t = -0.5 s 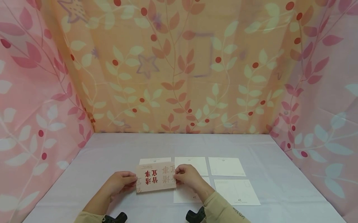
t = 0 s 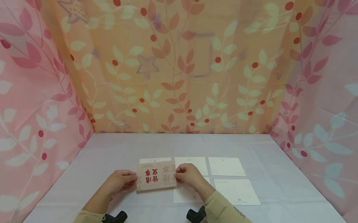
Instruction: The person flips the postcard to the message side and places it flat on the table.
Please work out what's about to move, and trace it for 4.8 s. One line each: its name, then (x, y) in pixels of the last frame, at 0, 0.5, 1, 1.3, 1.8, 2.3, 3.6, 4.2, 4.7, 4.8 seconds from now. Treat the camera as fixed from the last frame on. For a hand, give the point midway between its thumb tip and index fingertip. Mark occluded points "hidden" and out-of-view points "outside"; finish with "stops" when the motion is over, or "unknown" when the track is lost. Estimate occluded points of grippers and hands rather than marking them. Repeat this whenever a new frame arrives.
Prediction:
postcard with red Chinese characters and white back: (157, 176) (156, 175) (155, 175) (155, 175) (155, 176) (155, 179) (154, 180) (154, 182) (152, 184) (152, 185)
left hand: (136, 179) (136, 176) (135, 176) (135, 177) (136, 179) (137, 179) (135, 179) (134, 182) (132, 185) (132, 186)

